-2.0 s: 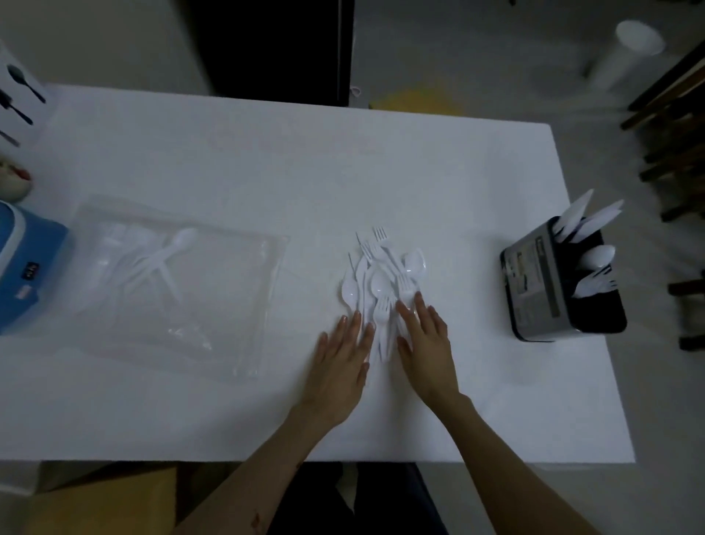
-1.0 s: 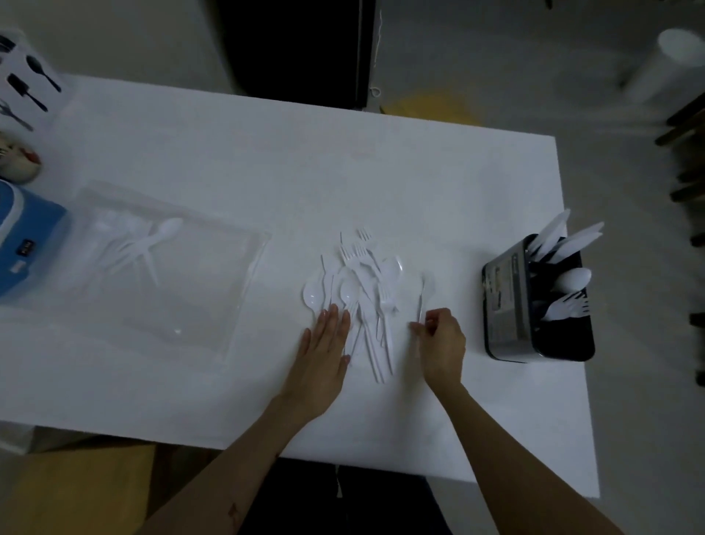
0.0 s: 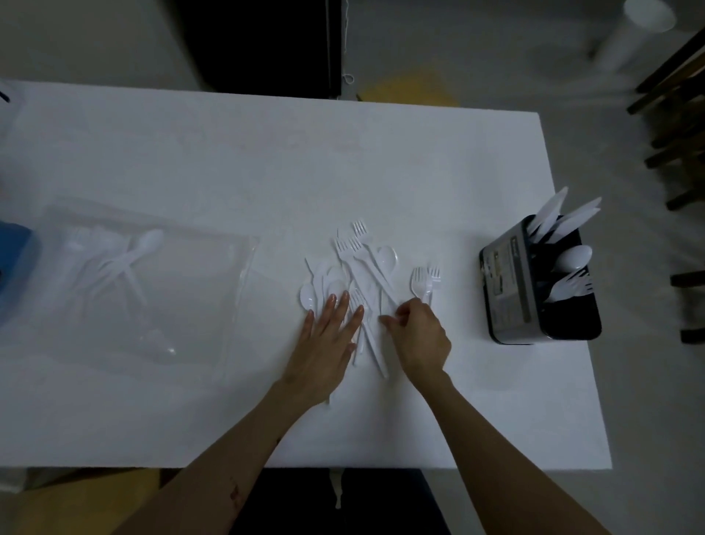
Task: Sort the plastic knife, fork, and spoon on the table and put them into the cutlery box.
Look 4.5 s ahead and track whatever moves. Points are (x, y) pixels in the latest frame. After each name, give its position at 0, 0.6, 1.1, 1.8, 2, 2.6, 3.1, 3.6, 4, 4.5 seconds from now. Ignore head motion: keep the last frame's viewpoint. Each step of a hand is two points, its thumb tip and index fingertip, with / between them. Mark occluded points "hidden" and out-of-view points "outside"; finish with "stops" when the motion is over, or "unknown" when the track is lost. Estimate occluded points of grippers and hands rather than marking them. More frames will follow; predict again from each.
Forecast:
bunch of white plastic knives: hidden hidden hidden hidden hidden hidden hidden hidden (350, 326) (333, 323)
white plastic fork: (371, 248) (371, 248) (371, 248) (371, 248) (375, 254) (387, 251) stops
white plastic fork: (352, 268) (352, 268) (352, 268) (352, 268) (352, 268) (352, 268) (362, 260) (368, 257) stops
left hand: (350, 340)/(355, 308) (359, 325)/(357, 294) (340, 288)/(355, 297) (335, 314)/(345, 315) (330, 316)/(344, 317) (320, 317)/(336, 317) (323, 317)/(341, 321) (333, 312)/(346, 314) (348, 310)/(361, 306) (338, 312)/(346, 308)
right hand: (385, 313)/(399, 313) (406, 308)/(414, 312) (390, 305)/(395, 310) (380, 305)/(390, 304) (384, 302)/(391, 306) (362, 329)/(376, 332) (372, 316)/(390, 321) (388, 333)/(396, 335) (373, 338)/(367, 344) (379, 325)/(387, 329)

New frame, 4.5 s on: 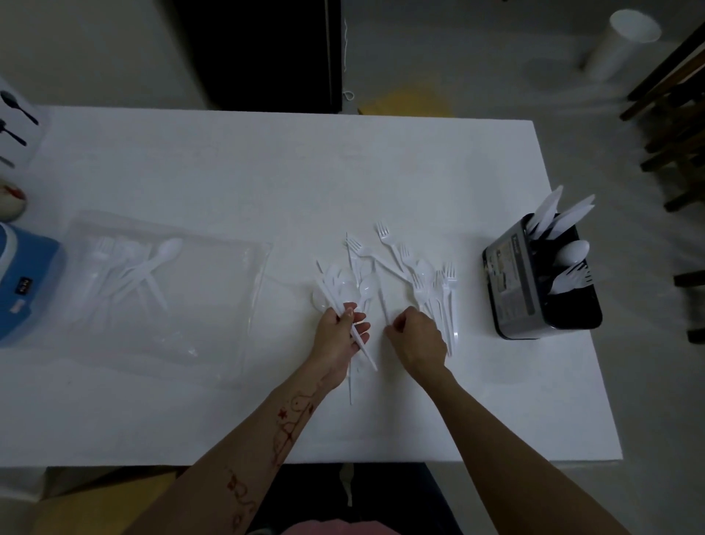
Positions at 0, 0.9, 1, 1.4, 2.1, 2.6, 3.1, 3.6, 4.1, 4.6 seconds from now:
bunch of white plastic knives: (345, 321) (321, 328) (319, 329) (321, 327) (339, 322) (319, 330) (313, 338) (317, 338) (327, 338) (323, 316)
white plastic spoon: hidden (361, 289) (361, 289) (361, 289) (361, 289) (361, 289) (361, 289) (390, 285) (396, 283) (396, 283)
left hand: (349, 311)/(357, 307) (320, 311)/(324, 312) (319, 313)/(324, 313) (322, 311)/(328, 310) (344, 307)/(347, 305) (318, 309)/(321, 314) (314, 321)/(319, 323) (319, 320)/(324, 324) (330, 323)/(333, 321) (319, 298)/(339, 303)
right hand: (388, 323)/(396, 327) (374, 307)/(379, 313) (370, 303)/(378, 313) (378, 306)/(384, 309) (381, 312)/(388, 315) (352, 330)/(368, 336) (401, 289)/(413, 288) (392, 303)/(400, 310) (378, 297)/(382, 299) (352, 336)/(359, 341)

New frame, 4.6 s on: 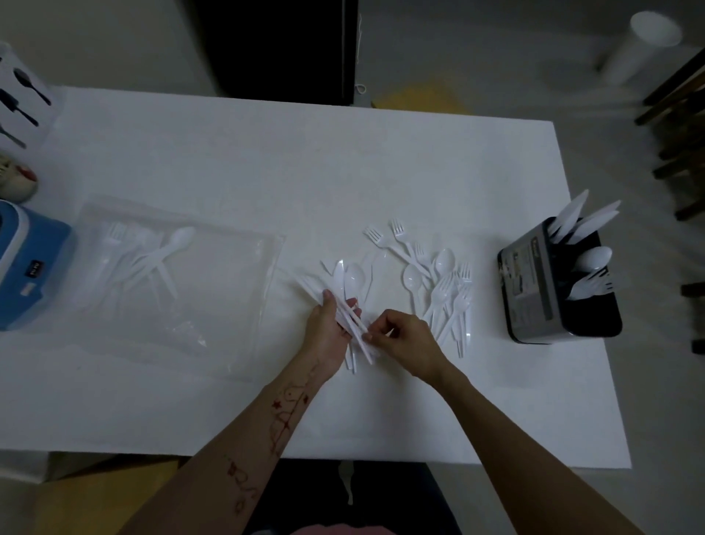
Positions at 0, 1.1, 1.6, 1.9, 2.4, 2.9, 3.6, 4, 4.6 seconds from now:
bunch of white plastic knives: (336, 312) (331, 321) (334, 326) (329, 323) (310, 330) stops
left hand: (333, 294)/(352, 299) (345, 320)/(345, 311) (343, 314)/(347, 309) (335, 310)/(338, 312) (307, 308)/(316, 317) (318, 311)/(320, 313) (321, 299)/(333, 306) (312, 315)/(317, 312) (323, 312)/(324, 309)
right hand: (365, 334)/(372, 339) (389, 291)/(391, 292) (361, 306)/(361, 310) (344, 315)/(356, 321) (359, 323)/(365, 330) (345, 322)/(360, 325) (336, 326)/(344, 321) (358, 320)/(370, 323) (370, 309)/(377, 313)

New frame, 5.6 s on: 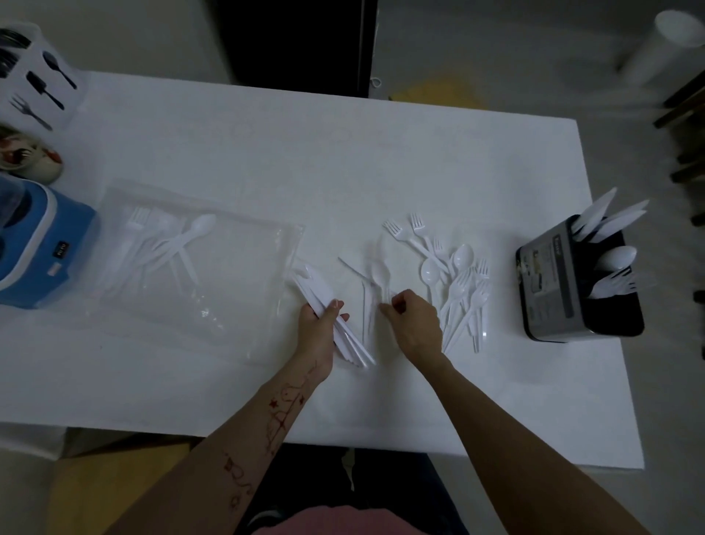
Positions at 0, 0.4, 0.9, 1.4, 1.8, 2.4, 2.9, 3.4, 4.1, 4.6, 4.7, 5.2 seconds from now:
bunch of white plastic knives: (331, 317) (339, 319) (338, 316) (330, 313) (334, 315) (330, 311) (317, 316) (324, 315) (350, 293) (556, 157) (578, 156) (619, 183)
white plastic spoon: (381, 277) (409, 260) stops
left hand: (338, 302)/(333, 301) (346, 304)/(342, 301) (345, 296)/(341, 295) (333, 297)/(330, 293) (339, 295)/(337, 294) (339, 286)/(338, 286) (314, 295)/(316, 293) (332, 298)/(327, 295) (360, 277)/(358, 271) (590, 148)/(593, 139) (613, 145)/(622, 132) (663, 186)/(646, 173)
right hand: (385, 303)/(393, 309) (418, 300)/(432, 297) (383, 301)/(385, 303) (375, 301)/(388, 305) (395, 315)/(398, 316) (374, 317)/(377, 316) (365, 310)/(375, 313) (379, 305)/(385, 308) (392, 311)/(387, 304) (642, 218)/(631, 204) (663, 214)/(652, 201) (653, 216)/(645, 205)

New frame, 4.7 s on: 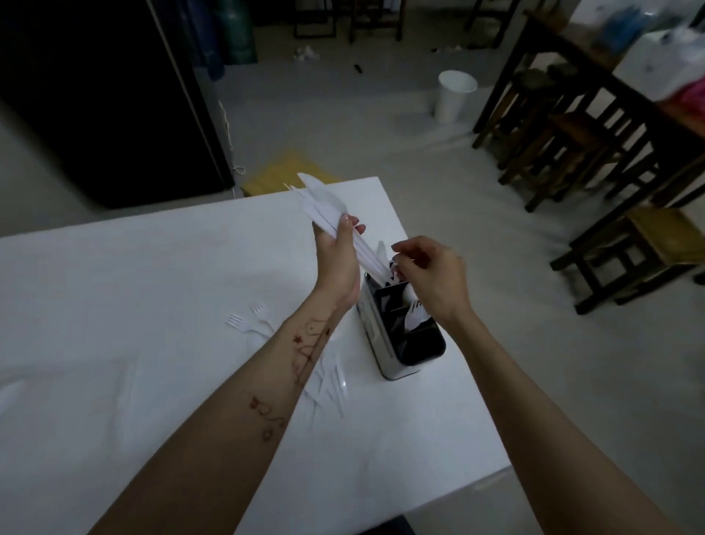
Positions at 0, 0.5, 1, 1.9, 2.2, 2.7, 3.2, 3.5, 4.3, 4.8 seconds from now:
bunch of white plastic knives: (339, 227) (387, 234) (395, 250) (386, 260) (382, 262) (385, 262) (395, 263) stops
bunch of white plastic spoons: hidden hidden hidden hidden hidden hidden hidden (255, 381) (239, 386) (226, 402)
left hand: (345, 219)/(345, 209) (402, 234)/(391, 226) (404, 264)/(402, 250) (380, 285)/(397, 269) (370, 293)/(386, 277) (373, 288)/(373, 250) (283, 398)/(285, 370) (267, 419)/(264, 387) (236, 394)/(228, 399) (213, 376)/(229, 378)
right hand: (405, 259)/(395, 250) (411, 256)/(403, 249) (396, 234)/(393, 214) (397, 247)/(386, 232) (397, 250)/(388, 233) (400, 246)/(392, 223) (304, 363)/(291, 341) (295, 387)/(291, 367) (275, 353)/(282, 352) (274, 369)/(276, 364)

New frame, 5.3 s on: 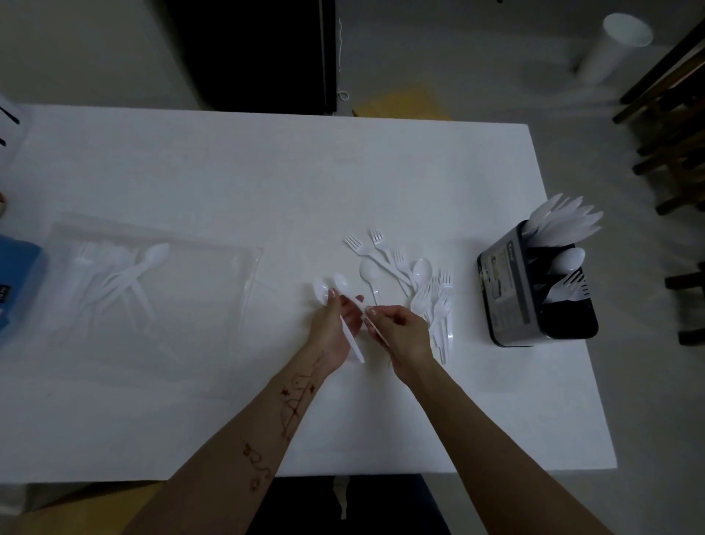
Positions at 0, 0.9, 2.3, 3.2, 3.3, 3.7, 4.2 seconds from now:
white plastic spoon: (369, 275) (353, 294) hidden hidden hidden hidden hidden
left hand: (334, 292)/(358, 298) (331, 311)/(336, 312) (345, 314)/(351, 313) (345, 310)/(351, 311) (354, 305)/(361, 307) (344, 307)/(347, 311) (343, 316)/(347, 311)
right hand: (370, 311)/(370, 311) (387, 323)/(389, 315) (417, 328)/(431, 325) (423, 315)/(430, 316) (401, 317)/(408, 316) (392, 315)/(396, 315) (392, 315)/(394, 319)

